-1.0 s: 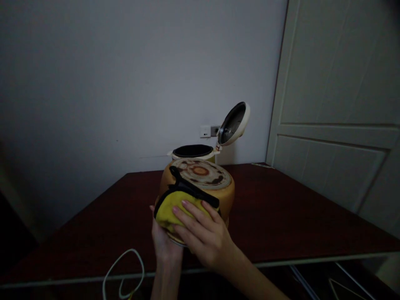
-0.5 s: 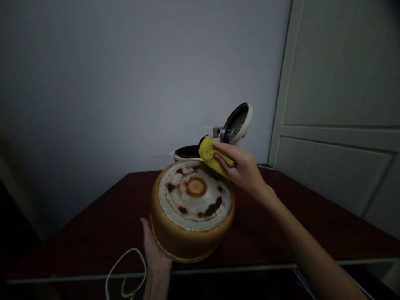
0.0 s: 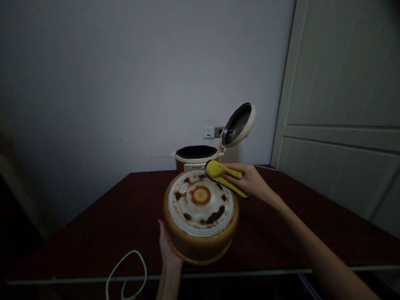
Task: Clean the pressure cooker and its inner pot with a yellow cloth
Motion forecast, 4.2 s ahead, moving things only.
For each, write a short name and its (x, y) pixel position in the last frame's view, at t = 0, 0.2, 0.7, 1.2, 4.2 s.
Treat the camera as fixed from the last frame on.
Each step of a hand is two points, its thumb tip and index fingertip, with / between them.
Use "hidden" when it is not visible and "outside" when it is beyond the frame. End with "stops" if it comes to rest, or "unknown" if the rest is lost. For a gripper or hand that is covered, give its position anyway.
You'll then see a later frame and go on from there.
yellow cloth with black edge: (222, 175) (216, 173) (176, 202) (197, 222) (187, 180)
right hand: (223, 176)/(218, 167) (221, 183)/(215, 170) (195, 214)/(173, 200) (203, 239)/(190, 218) (182, 201)/(173, 189)

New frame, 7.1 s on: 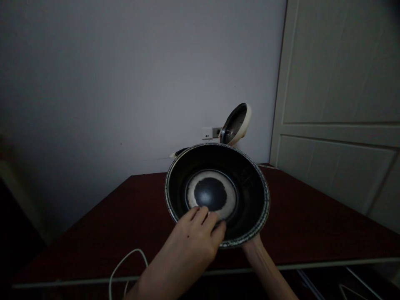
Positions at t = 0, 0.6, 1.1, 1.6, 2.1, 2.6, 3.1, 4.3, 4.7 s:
golden inner pot: (217, 194) (202, 191) (200, 193) (202, 193) (208, 193) (206, 200) (205, 201) (211, 204) (212, 208)
yellow cloth with black edge: hidden (235, 229) (240, 176) (240, 186) (240, 177) (236, 180) (236, 184) (186, 224) (204, 223)
left hand: (215, 234)/(226, 227) (203, 215)/(198, 214) (204, 217)/(201, 215) (207, 226)/(208, 225) (177, 189)/(168, 178) (180, 176)/(176, 182) (184, 178)/(182, 173) (186, 181)/(184, 175) (187, 182)/(185, 177)
right hand: (239, 203)/(234, 201) (235, 202)/(228, 200) (245, 158)/(228, 169) (231, 182)/(229, 182) (236, 177)/(234, 177) (233, 180)/(229, 179) (231, 181)/(230, 181) (187, 225)/(187, 237) unknown

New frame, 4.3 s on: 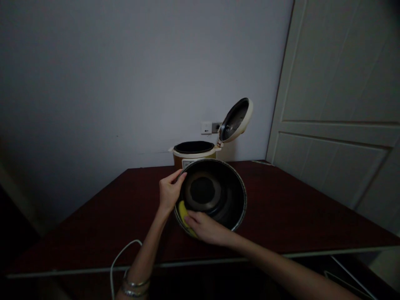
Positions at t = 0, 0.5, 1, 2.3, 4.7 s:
golden inner pot: (210, 197) (211, 201) (208, 196) (199, 194) (189, 126)
yellow cloth with black edge: (185, 217) (202, 216) (221, 215) (243, 173) (241, 198)
left hand: (185, 174)/(183, 169) (187, 176)/(184, 170) (182, 174)/(181, 170) (172, 177)/(169, 174) (168, 115)/(167, 114)

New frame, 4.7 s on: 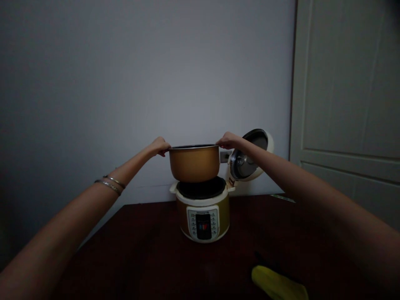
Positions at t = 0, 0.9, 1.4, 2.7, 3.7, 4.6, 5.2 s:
golden inner pot: (195, 163) (199, 172) (199, 175) (200, 178) (201, 183) stops
left hand: (171, 150)/(170, 150) (178, 160)/(176, 162) (179, 164)/(177, 165) (178, 167)/(177, 168) (179, 174)/(178, 177) (181, 183)/(178, 186) (181, 184)/(177, 188)
right hand: (215, 146)/(218, 145) (218, 156)/(222, 158) (219, 159)/(223, 161) (220, 162)/(223, 165) (222, 171)/(224, 173) (219, 179)/(221, 176) (220, 180)/(221, 177)

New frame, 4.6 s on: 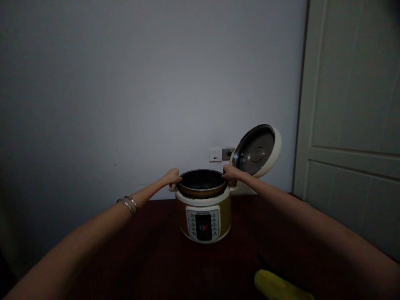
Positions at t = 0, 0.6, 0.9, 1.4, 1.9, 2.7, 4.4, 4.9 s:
left hand: (180, 181)/(177, 185) (181, 183)/(177, 186) (181, 184)/(177, 187) (182, 183)/(178, 189) (179, 173)/(177, 176) (154, 213)/(160, 218) (159, 217)/(162, 221) (159, 217)/(162, 221)
right hand: (221, 177)/(222, 175) (221, 179)/(222, 175) (221, 179)/(222, 176) (220, 181)/(222, 176) (217, 178)/(222, 177) (295, 142)/(289, 144) unknown

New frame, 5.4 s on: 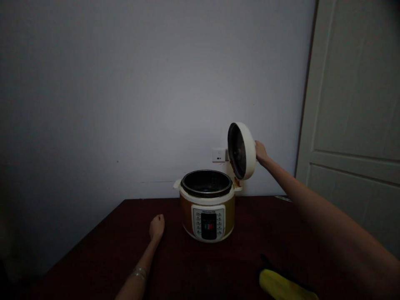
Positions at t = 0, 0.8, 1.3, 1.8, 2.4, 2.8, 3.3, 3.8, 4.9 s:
white pressure cooker lid: hidden (221, 160) (209, 175) (206, 182) (207, 186) (207, 185) stops
left hand: (161, 215)/(164, 219) (160, 216)/(163, 220) (160, 216)/(163, 220) (160, 216)/(164, 220) (160, 217)/(164, 220) (159, 216)/(164, 220) (149, 187)/(155, 187) (212, 162)/(209, 161) (215, 167)/(210, 169)

